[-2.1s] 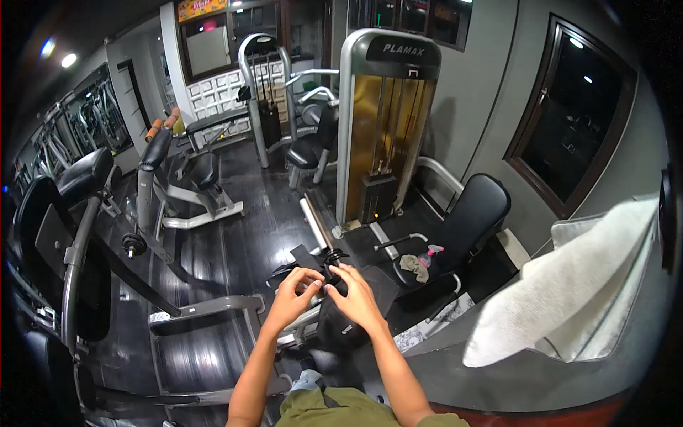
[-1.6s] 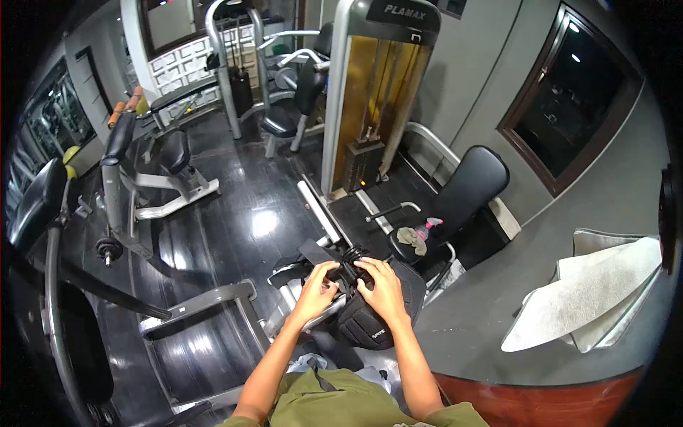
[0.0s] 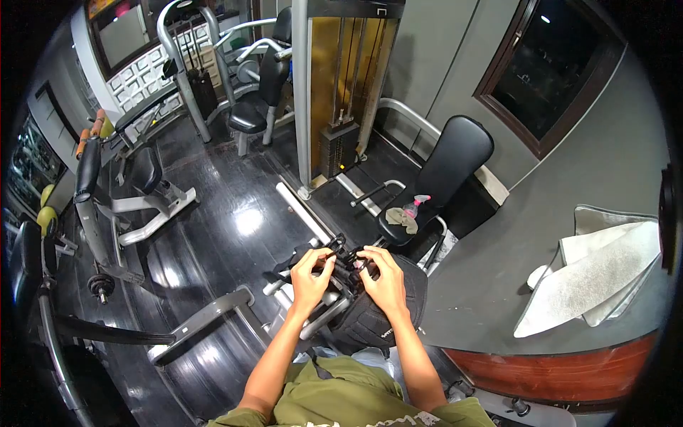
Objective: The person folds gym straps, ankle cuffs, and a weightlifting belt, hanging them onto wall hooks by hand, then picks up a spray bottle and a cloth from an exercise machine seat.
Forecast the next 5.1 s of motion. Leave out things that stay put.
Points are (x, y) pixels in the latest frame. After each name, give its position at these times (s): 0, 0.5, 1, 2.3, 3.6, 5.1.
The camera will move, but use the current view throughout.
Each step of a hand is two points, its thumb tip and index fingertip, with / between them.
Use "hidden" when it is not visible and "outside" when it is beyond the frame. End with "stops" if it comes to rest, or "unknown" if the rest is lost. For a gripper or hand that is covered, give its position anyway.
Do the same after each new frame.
black lifting strap with hooks: (344, 268) (341, 272) (324, 280) (286, 275) (477, 333) hidden
left hand: (332, 256)/(329, 249) (329, 258)/(329, 252) (305, 263)/(303, 255) (232, 257)/(232, 250) (444, 353)/(436, 341) unknown
right hand: (362, 264)/(362, 251) (359, 265)/(360, 255) (350, 290)/(340, 276) (323, 248)/(318, 241) (528, 320)/(520, 307) unknown

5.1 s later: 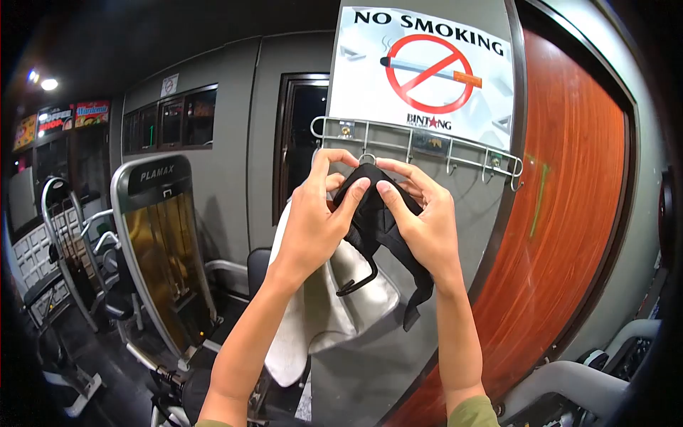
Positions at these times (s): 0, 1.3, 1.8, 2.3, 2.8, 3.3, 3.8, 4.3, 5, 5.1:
black lifting strap with hooks: (379, 222) (373, 215) (381, 270) stops
black lifting strap with hooks: hidden hidden hidden hidden (149, 377) (159, 387) (148, 383) (150, 382) (148, 378) (147, 377)
left hand: (364, 179)/(350, 162) (354, 204)/(346, 173) (310, 293)/(311, 265) (225, 382)/(223, 369) (165, 399)/(163, 392) (161, 389)/(159, 391) (138, 376)/(145, 375) (136, 373)/(141, 375) (129, 360)/(137, 364) (131, 360)/(139, 364)
right hand: (383, 182)/(381, 160) (368, 217)/(379, 177) (325, 326)/(322, 300) (240, 398)/(233, 376) (167, 393)/(163, 380) (166, 391)/(166, 381) (165, 392)/(164, 378) (171, 397)/(168, 381) (165, 376)/(168, 369) (163, 375)/(165, 368)

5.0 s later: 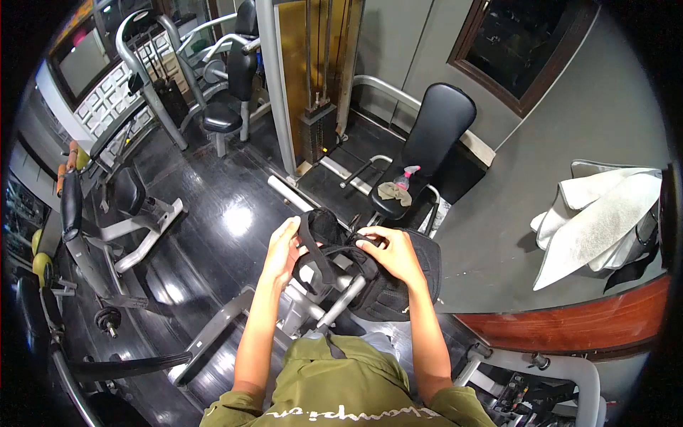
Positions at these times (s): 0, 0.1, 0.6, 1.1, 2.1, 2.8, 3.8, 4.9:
black lifting strap with hooks: (333, 248) (334, 246) (348, 262) (378, 270) (456, 313) (537, 344) (561, 340) (611, 334)
left hand: (296, 216)/(307, 220) (298, 215)/(308, 219) (328, 236)/(317, 246) (329, 241)/(318, 249) (429, 339)/(434, 297) (497, 333)/(516, 330) (571, 328)/(571, 325) (632, 318)/(632, 306)
right hand: (360, 242)/(362, 229) (361, 241)/(362, 229) (394, 254)/(389, 244) (420, 267)/(411, 258) (477, 307)/(472, 294) (559, 332)/(557, 324) (565, 350)/(568, 333) (637, 316)/(638, 306)

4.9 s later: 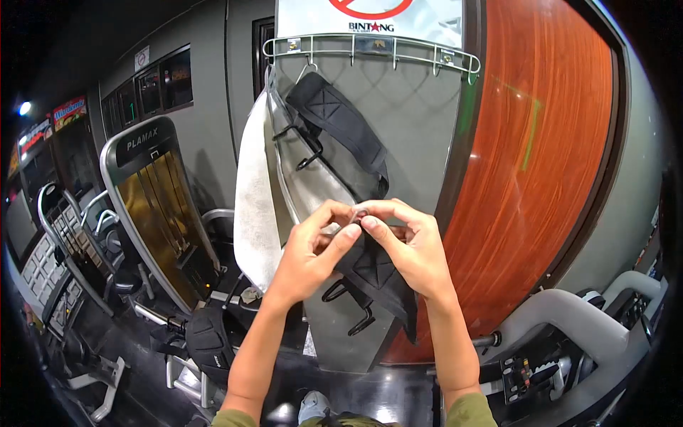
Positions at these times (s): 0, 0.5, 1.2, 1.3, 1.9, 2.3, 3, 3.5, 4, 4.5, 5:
black lifting strap with hooks: (374, 272) (348, 153) (325, 108) (325, 110) (322, 120) (323, 118) (297, 202) stops
left hand: (357, 229)/(357, 219) (316, 123)/(300, 89) (300, 78)/(298, 70) (301, 81)/(300, 72) (300, 99)/(302, 83) (298, 103)/(295, 87) (247, 206)/(240, 194) (179, 309)/(170, 298) (168, 359)/(166, 352) (174, 342)/(171, 335) (180, 337)/(177, 333)
right hand: (366, 218)/(357, 208) (326, 88)/(321, 79) (310, 71)/(312, 46) (312, 73)/(315, 49) (313, 87)/(313, 62) (321, 106)/(328, 82) (260, 238)/(253, 223) (203, 315)/(199, 304) (178, 341)/(173, 330) (184, 335)/(180, 327) (184, 336)/(180, 329)

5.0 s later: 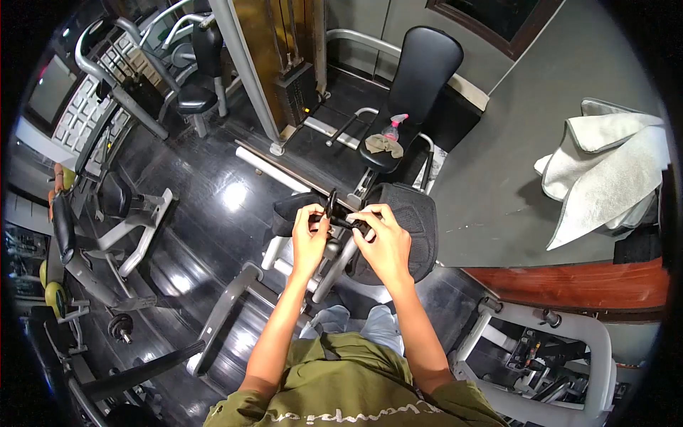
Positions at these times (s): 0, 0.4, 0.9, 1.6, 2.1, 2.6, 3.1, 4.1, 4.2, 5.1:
black lifting strap with hooks: (309, 213) (309, 210) (312, 211) (313, 218) (311, 235) (310, 239) (324, 215) (336, 241) (337, 243) (356, 259)
left hand: (327, 216)/(321, 206) (321, 211)/(317, 207) (316, 210)/(313, 203) (308, 224)/(308, 220) (312, 242)/(323, 242) (336, 249)/(324, 236) (336, 221)/(331, 198) (319, 242)/(329, 224) (319, 244)/(329, 226) (333, 258)/(326, 215)
right hand: (357, 229)/(353, 216) (357, 227)/(354, 209) (357, 222)/(359, 200) (353, 224)/(354, 210) (360, 219)/(357, 206) (353, 216)/(355, 204) (366, 178)/(365, 178) (362, 212)/(363, 198) (361, 220)/(362, 204) (377, 250)/(375, 251)

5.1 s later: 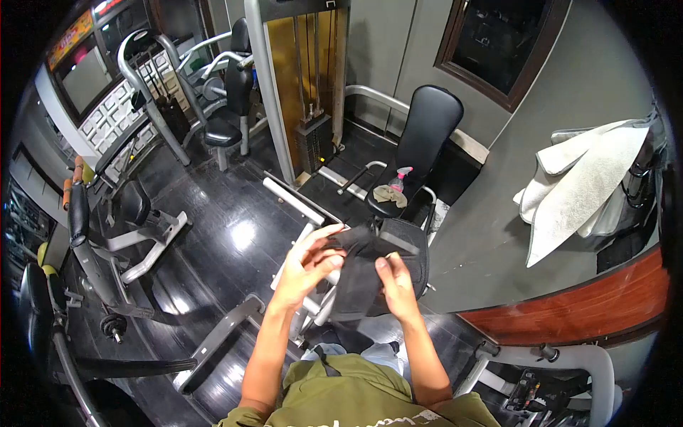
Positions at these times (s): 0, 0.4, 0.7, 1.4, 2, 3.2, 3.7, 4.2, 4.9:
black lifting strap with hooks: (359, 267) (428, 265) (492, 285) (563, 338) (604, 290) (649, 171) (646, 163) (644, 175) (644, 175)
left hand: (342, 255)/(339, 225) (398, 267)/(401, 244) (469, 303)/(483, 285) (571, 315)/(575, 303) (620, 280)/(619, 268) unknown
right hand: (376, 261)/(374, 262) (455, 266)/(455, 270) (521, 281)/(516, 268) (582, 325)/(582, 317) (630, 280)/(631, 269) unknown

